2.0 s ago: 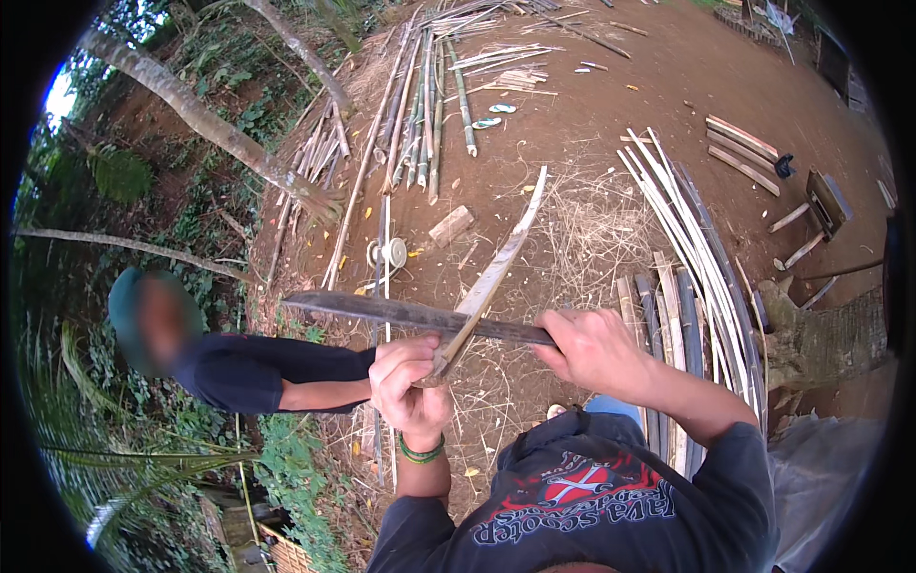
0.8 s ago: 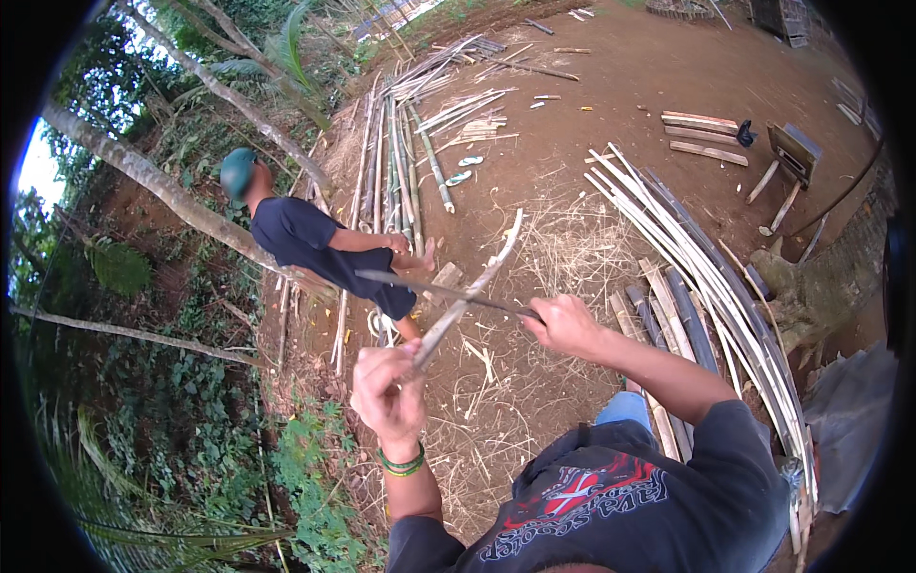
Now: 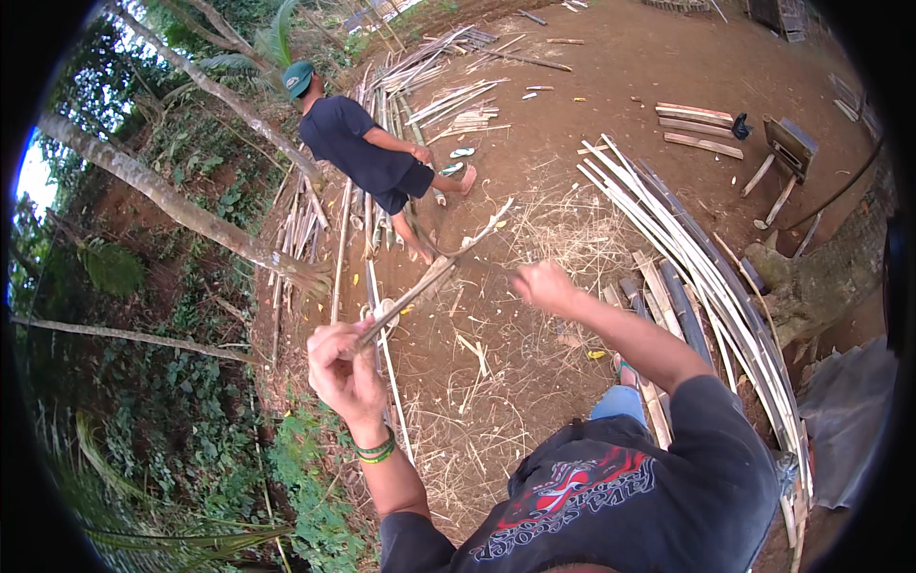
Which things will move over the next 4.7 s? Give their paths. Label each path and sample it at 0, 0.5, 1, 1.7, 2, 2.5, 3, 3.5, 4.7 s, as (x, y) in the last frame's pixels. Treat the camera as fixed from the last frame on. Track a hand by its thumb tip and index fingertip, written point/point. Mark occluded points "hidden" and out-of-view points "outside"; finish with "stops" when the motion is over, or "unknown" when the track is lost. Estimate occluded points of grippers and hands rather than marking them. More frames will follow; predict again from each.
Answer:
long dark machete: (465, 255) (443, 240) (333, 342) (346, 364) (354, 362) (382, 333) (424, 288) (472, 269) (467, 264)
long flat bamboo strip: (434, 274) (415, 269) (442, 277) (448, 292) (442, 309) (460, 299) (456, 293) (452, 292) (419, 283)
left hand: (372, 344)/(352, 341) (371, 327)/(346, 330) (418, 338)/(394, 342) (425, 361)/(404, 370) (407, 410)/(375, 378) (335, 408)/(228, 265) (416, 367)/(397, 361) (400, 374)/(378, 370) (333, 374)/(321, 380)
right hand: (511, 287)/(521, 292) (497, 294)/(504, 312) (474, 390)/(476, 361) (479, 402)/(498, 383) (480, 406)/(505, 389) (490, 385)/(515, 377) (498, 341)/(519, 341) (506, 295)/(526, 318) (493, 282)/(513, 297)

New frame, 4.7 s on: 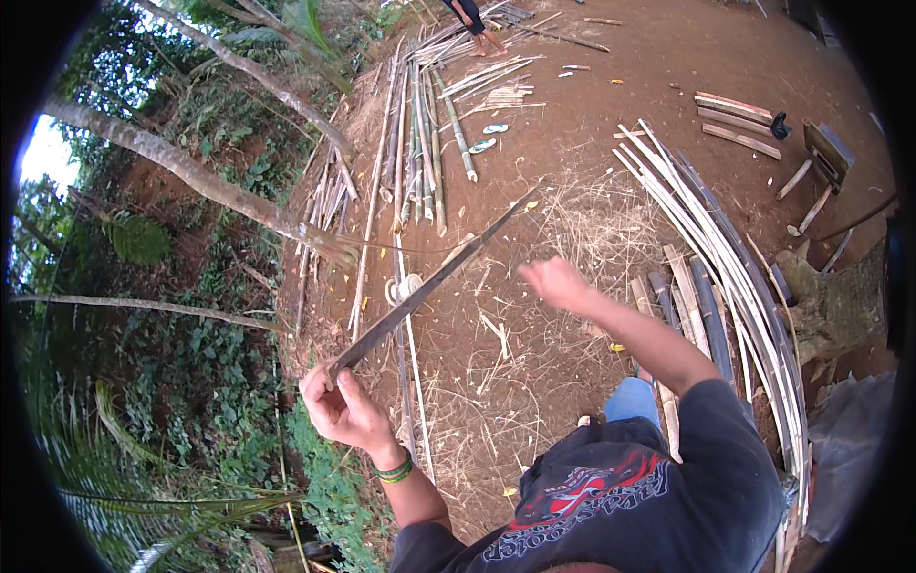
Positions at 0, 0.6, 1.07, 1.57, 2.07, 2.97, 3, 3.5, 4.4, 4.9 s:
long dark machete: (494, 252) (499, 209) (487, 210) (610, 249) (579, 229) (396, 304) (392, 323) (487, 243) (564, 206) (570, 203)
long flat bamboo strip: (437, 279) (428, 224) (431, 220) (419, 210) (416, 182) (424, 214) (422, 215) (439, 209) (477, 188) (483, 186)
left hand: (343, 371)/(330, 375) (267, 343)/(260, 337) (232, 351)/(233, 350) (242, 328)/(241, 325) (251, 287)/(259, 249) (314, 315)/(331, 336) (315, 315)/(331, 335) (357, 304)/(364, 327) (363, 291)/(371, 324) (342, 261)/(359, 290)
right hand: (519, 274)/(539, 289) (517, 218)/(533, 229) (505, 218)/(524, 226) (627, 276)/(630, 270) (602, 261)/(614, 271) (489, 306)/(499, 304) (495, 303)/(505, 302) (534, 282)/(541, 284) (568, 240)/(574, 242) (582, 226)/(587, 226)

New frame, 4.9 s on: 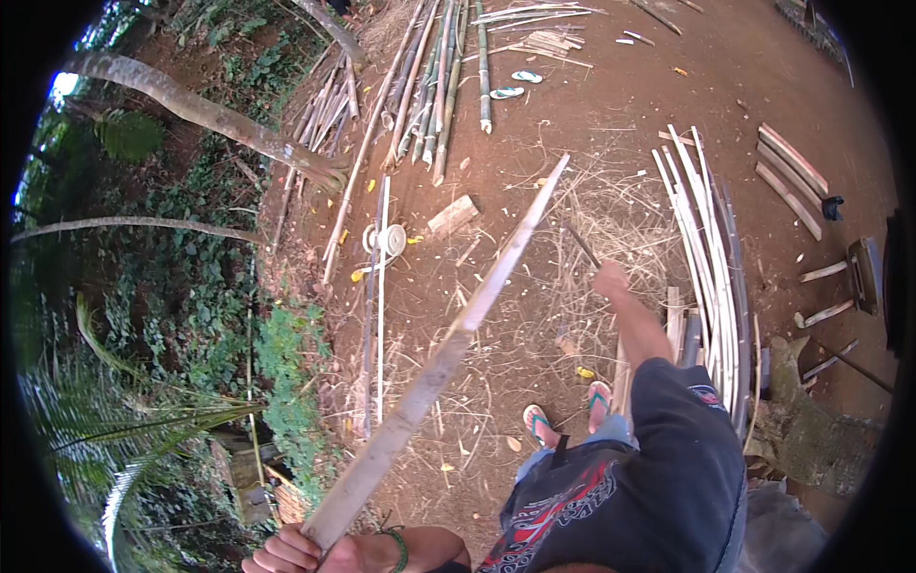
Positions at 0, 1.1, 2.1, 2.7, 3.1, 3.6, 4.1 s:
long dark machete: (584, 248) (434, 365) (489, 282) (526, 262) (509, 278) (662, 339) (654, 349)
long flat bamboo strip: (451, 351) (459, 332) (442, 336) (444, 320) (440, 327) (437, 312) (367, 379)
left hand: outside outside (237, 563)/outside (223, 555)/(259, 568) (244, 523)/(272, 542) (243, 501)/(266, 513) (249, 470)/(261, 477)
right hand: (588, 282)/(594, 282) (516, 364)/(521, 361) (530, 329)/(537, 330) (543, 302)/(546, 299) (556, 289)/(560, 286) (660, 366)/(669, 371) (662, 383)/(671, 381)

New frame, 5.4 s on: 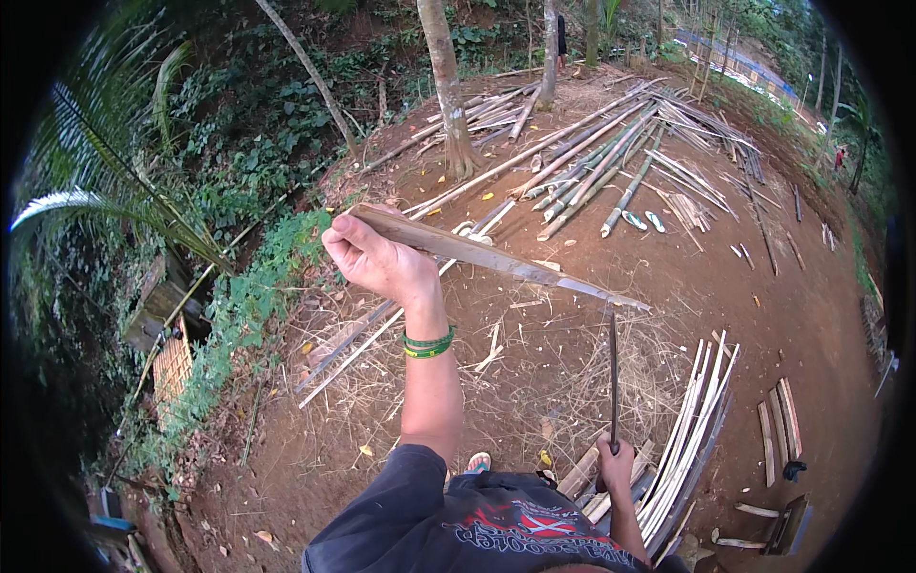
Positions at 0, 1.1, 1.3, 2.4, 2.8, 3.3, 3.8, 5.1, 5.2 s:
long dark machete: (614, 387) (577, 328) (572, 342) (605, 520) (573, 553) (579, 556) (594, 566) (600, 512) (562, 512)
long flat bamboo strip: (494, 259) (511, 250) (505, 275) (675, 559) (676, 561) (677, 561) outside (546, 482) (544, 471)
left hand: (335, 224)/(356, 227) (376, 174)/(381, 202) (376, 214)/(378, 220) outside outside outside outside (532, 494)/(533, 508) (530, 485)/(533, 498)
right hand: (600, 444)/(603, 457) (550, 410)/(539, 431) (557, 418)/(540, 437) outside outside outside outside outside outside

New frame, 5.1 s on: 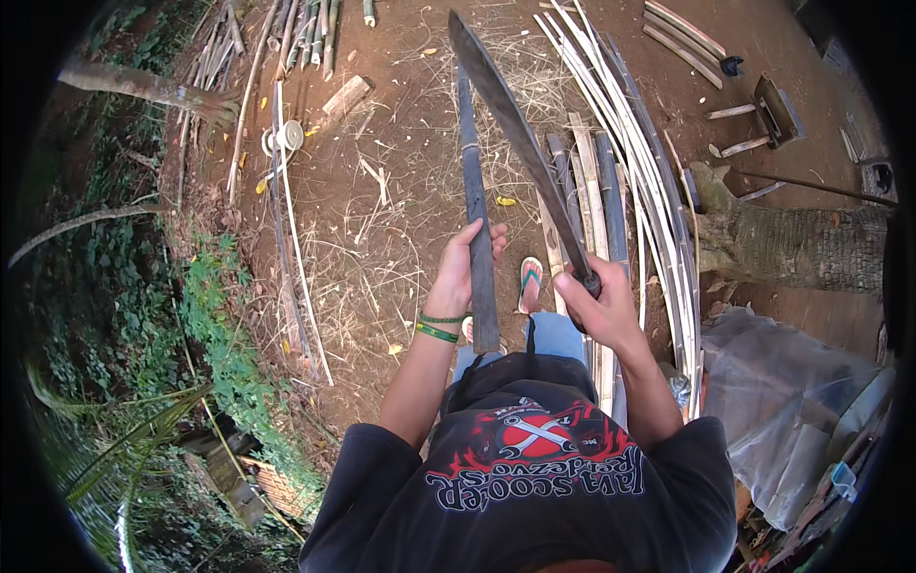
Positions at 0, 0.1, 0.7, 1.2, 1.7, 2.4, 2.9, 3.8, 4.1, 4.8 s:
long dark machete: (527, 150) (493, 189) (400, 306) (370, 331) (367, 340) (395, 341) (407, 291) (393, 356) (438, 239) (436, 267)
long flat bamboo strip: (474, 193) (457, 185) (426, 198) (427, 194) (432, 192) (446, 161) (438, 162) (444, 169) (461, 167) (475, 152)
left hand: (477, 216)/(494, 227) (461, 209)/(479, 217) (431, 253)/(441, 259) (419, 257)/(431, 270) (419, 267)/(439, 278) (438, 248)/(451, 261) (424, 257)/(439, 269) (434, 256)/(447, 271) (455, 258)/(466, 269) (467, 257)/(481, 270)
right hand: (553, 278)/(567, 292) (529, 316)/(544, 324) (470, 365)/(489, 360) (454, 361)/(484, 344) (454, 363)/(492, 347) (491, 328)/(526, 305) (526, 300)/(553, 288) (500, 349)/(531, 322) (522, 280)/(548, 271) (534, 293)/(557, 281)

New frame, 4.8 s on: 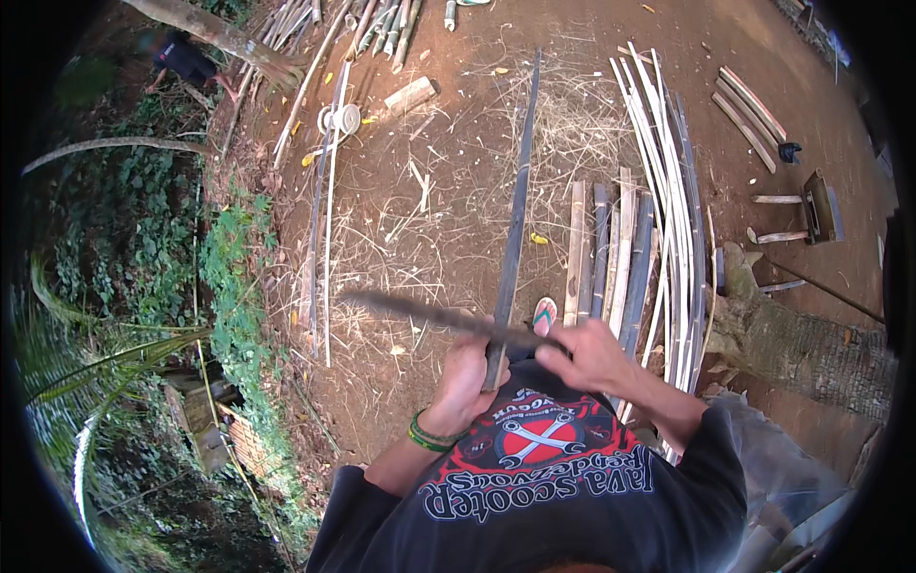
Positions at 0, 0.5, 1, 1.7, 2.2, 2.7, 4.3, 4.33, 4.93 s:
long dark machete: (455, 319) (481, 308) (504, 284) (537, 218) (504, 267) (461, 293) (477, 301) (480, 295) (535, 167)
long flat bamboo strip: (517, 222) (516, 213) (517, 216) (513, 215) (498, 195) (489, 201) stops
left hand: (485, 319)/(494, 334) (490, 320)/(501, 334) (492, 322)/(505, 331) (485, 324)/(502, 336) (469, 326)/(486, 337) (455, 328)/(472, 339) (450, 333)/(461, 338) (451, 335)/(461, 338) (444, 331)/(456, 342)
right hand: (536, 366)/(560, 357) (557, 343)/(565, 336) (570, 328)/(583, 321) (578, 265)/(591, 274) (563, 257)/(579, 264) (535, 297)/(545, 294) (537, 275)/(552, 275) (539, 270)/(553, 271) (563, 202)/(581, 218)

